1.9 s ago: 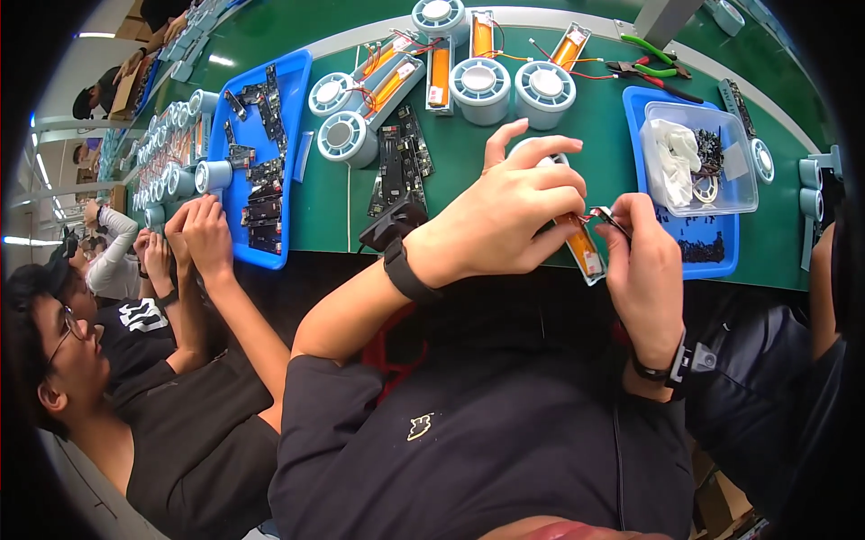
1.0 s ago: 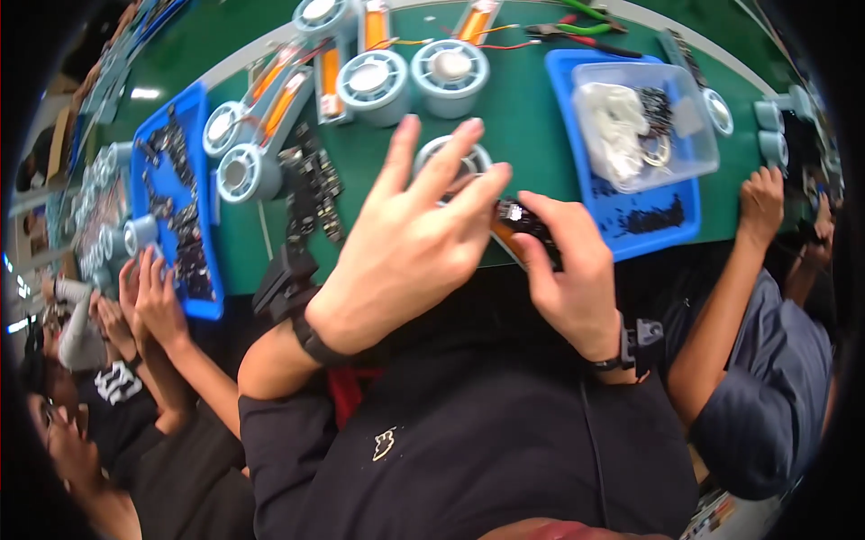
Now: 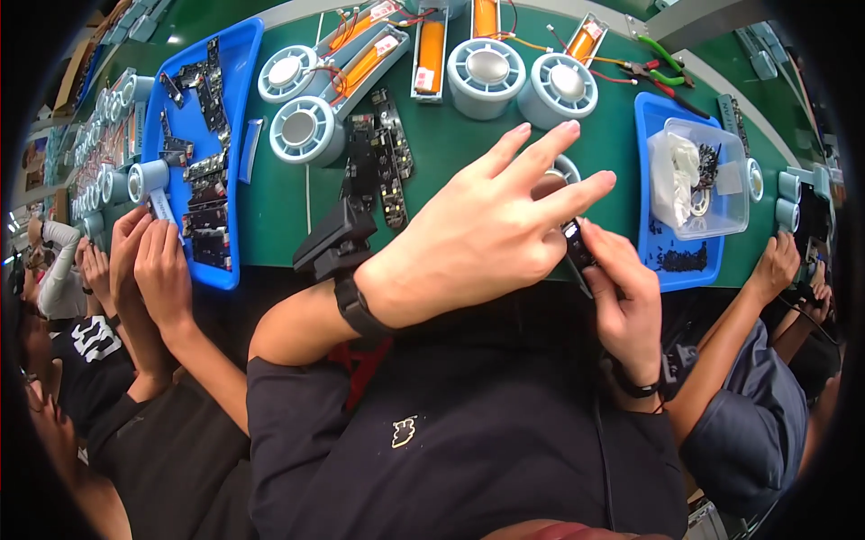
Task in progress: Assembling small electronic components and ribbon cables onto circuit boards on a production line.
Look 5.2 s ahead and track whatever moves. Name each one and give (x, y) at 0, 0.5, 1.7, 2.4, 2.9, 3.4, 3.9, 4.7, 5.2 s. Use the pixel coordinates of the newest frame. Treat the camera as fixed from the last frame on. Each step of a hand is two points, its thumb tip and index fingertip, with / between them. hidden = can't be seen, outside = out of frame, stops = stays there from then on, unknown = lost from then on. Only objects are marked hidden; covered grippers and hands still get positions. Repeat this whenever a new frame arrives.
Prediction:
light blue handheld fan body: (568, 216) (605, 176) outside hidden hidden hidden hidden hidden hidden
light blue handheld fan body: (430, 43) (430, 43) outside (559, 206) stops
narrow black circuit board: (578, 248) (629, 225) outside hidden hidden hidden hidden hidden hidden
narrow black circuit board: hidden hidden hidden (356, 164) (344, 156) (463, 240) (482, 240) (519, 250) (522, 258)
left hand: (539, 234)/(538, 228) (503, 165)/(519, 154) outside (372, 175)/(342, 184) (364, 191)/(343, 187) (477, 241)/(466, 198) (500, 251)/(505, 192) (515, 261)/(534, 225) (514, 271)/(534, 237)
right hand: (578, 268)/(576, 225) (611, 287)/(573, 226) (563, 262)/(555, 238) (593, 262)/(590, 200) (536, 263)/(538, 193) (554, 262)/(541, 226) (553, 270)/(560, 258) (535, 252)/(540, 237) (539, 245)/(544, 234)

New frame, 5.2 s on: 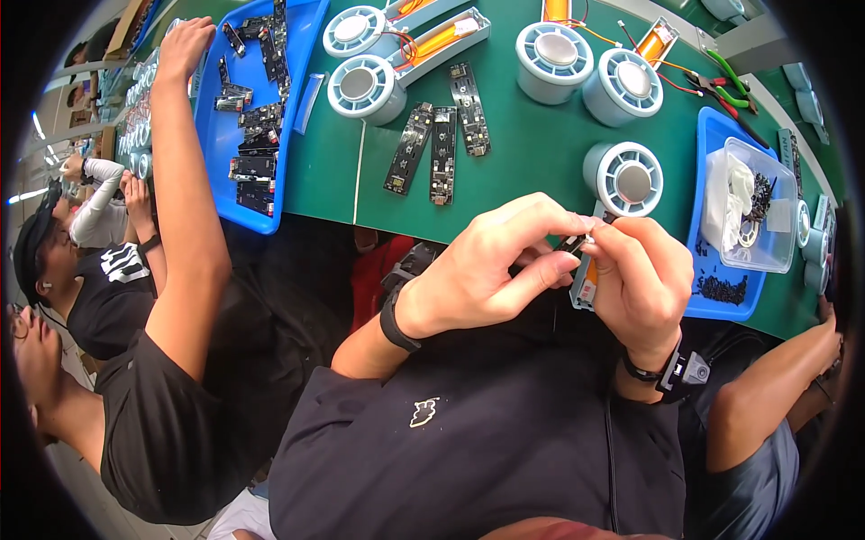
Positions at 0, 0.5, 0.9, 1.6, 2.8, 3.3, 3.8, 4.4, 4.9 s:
narrow black circuit board: (569, 247) (567, 251) (562, 261) (546, 210) (591, 223) (587, 229) (574, 213) (553, 226) (578, 240)
left hand: (558, 260)/(585, 228) (565, 264)/(581, 238) (561, 274)/(580, 259) (545, 223)/(568, 179) (577, 233)/(611, 199) (578, 240)/(608, 205) (584, 231)/(611, 211) (544, 242)/(581, 208) (576, 267)/(608, 221)
right hand: (589, 238)/(596, 227) (578, 252)/(600, 241) (573, 261)/(602, 243) (619, 242)/(625, 227) (613, 218)/(619, 205) (612, 223)/(613, 212) (607, 236)/(610, 220) (604, 244)/(615, 237) (616, 230)/(621, 221)

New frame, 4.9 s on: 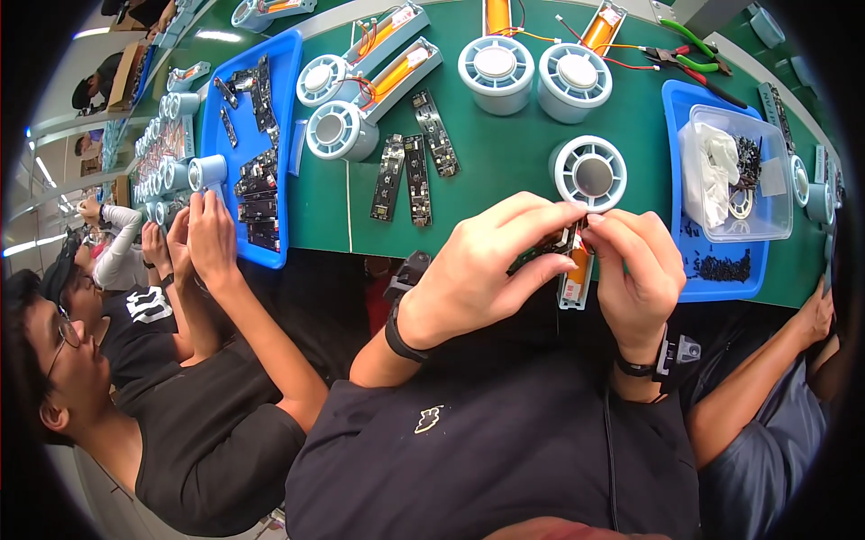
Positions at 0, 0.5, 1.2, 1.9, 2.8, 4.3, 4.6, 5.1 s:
narrow black circuit board: (554, 243) (554, 241) (548, 246) (551, 243) (532, 233) (538, 240) (554, 235) (554, 235)
left hand: (558, 270)/(580, 219) (560, 259)/(575, 213) (559, 259)/(573, 219) (562, 267)/(569, 234) (550, 256)/(548, 199) (551, 258)/(561, 209) (552, 256)/(576, 212) (552, 253)/(575, 213)
right hand: (595, 227)/(595, 218) (587, 227)/(591, 224) (582, 230)/(591, 229) (584, 231)/(596, 238) (587, 231)/(590, 216) (589, 233)/(583, 222) (588, 231)/(587, 220) (586, 232)/(590, 226)

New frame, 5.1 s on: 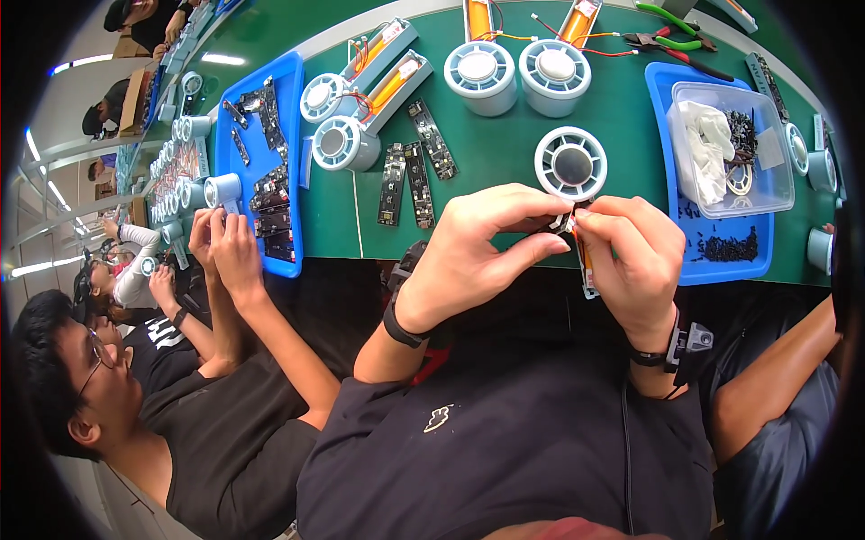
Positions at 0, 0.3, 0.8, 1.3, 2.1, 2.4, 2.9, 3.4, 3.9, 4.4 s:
light blue handheld fan body: (574, 189) (574, 189) (574, 189) (574, 189) (568, 212) (547, 210) (557, 209) (549, 202) (546, 182) (553, 196)
narrow black circuit board: (551, 225) (551, 225) (548, 235) (542, 231) (606, 234) (583, 231) (603, 202) (587, 218) (602, 225) (593, 228)
left hand: (551, 244)/(570, 202) (552, 246)/(567, 208) (550, 253)/(564, 218) (549, 252)/(553, 225) (565, 215)/(576, 205) (541, 205)/(551, 198) (568, 218)/(563, 203) (547, 219)/(544, 212) (539, 216)/(539, 198) (549, 228)/(547, 216)
right hand: (584, 220)/(585, 214) (584, 225)/(587, 221) (585, 222)/(591, 223) (599, 223)/(611, 230) (606, 248)/(617, 221) (587, 248)/(600, 219) (612, 216)/(618, 198) (585, 224)/(581, 193) (587, 228)/(594, 191) (582, 236)/(584, 200)

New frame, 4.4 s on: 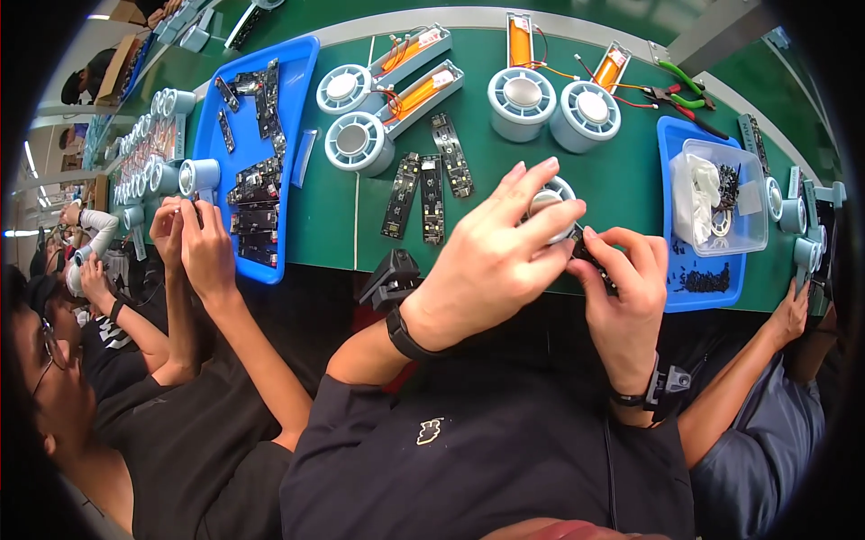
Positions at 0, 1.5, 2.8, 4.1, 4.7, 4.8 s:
light blue handheld fan body: (565, 227) outside outside hidden hidden hidden
light blue handheld fan body: hidden outside outside (596, 215) stops
narrow black circuit board: (595, 259) outside outside hidden hidden hidden
narrow black circuit board: (451, 155) (451, 155) (451, 155) (506, 175) (574, 255) (572, 252)
left hand: (557, 256)/(558, 245) outside outside (477, 197)/(493, 157) (549, 262)/(583, 246) (551, 260)/(583, 244)
right hand: (580, 265)/(588, 232) (616, 249)/(597, 249) (593, 247)/(588, 246) (609, 281)/(616, 251) (589, 268)/(595, 255) (589, 273)/(595, 258)

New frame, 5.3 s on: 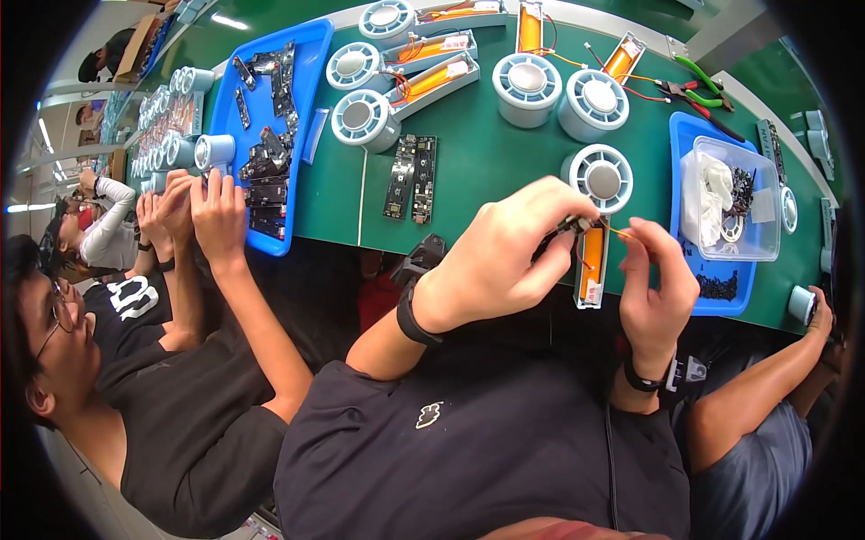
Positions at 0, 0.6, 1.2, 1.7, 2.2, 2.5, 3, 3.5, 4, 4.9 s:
narrow black circuit board: (565, 228) (578, 219) (583, 225) (584, 233) (578, 238) (579, 220) (544, 217) (568, 228) (577, 234) (571, 221)
left hand: (558, 241)/(589, 221) (571, 235)/(606, 203) (578, 237)/(597, 212) (578, 249)/(598, 223) (579, 256)/(600, 235) (566, 226)/(592, 208) (555, 225)/(571, 194) (572, 247)/(593, 210) (574, 250)/(596, 216) (587, 243)/(609, 216)
right hand: (621, 242)/(627, 230) (598, 219)/(603, 203) (599, 219)/(610, 218) (591, 232)/(608, 231) (601, 227)/(624, 228) (603, 253)/(608, 247) (612, 249)/(610, 238) (592, 228)/(595, 214) (595, 238)/(595, 221) (597, 242)/(596, 219)

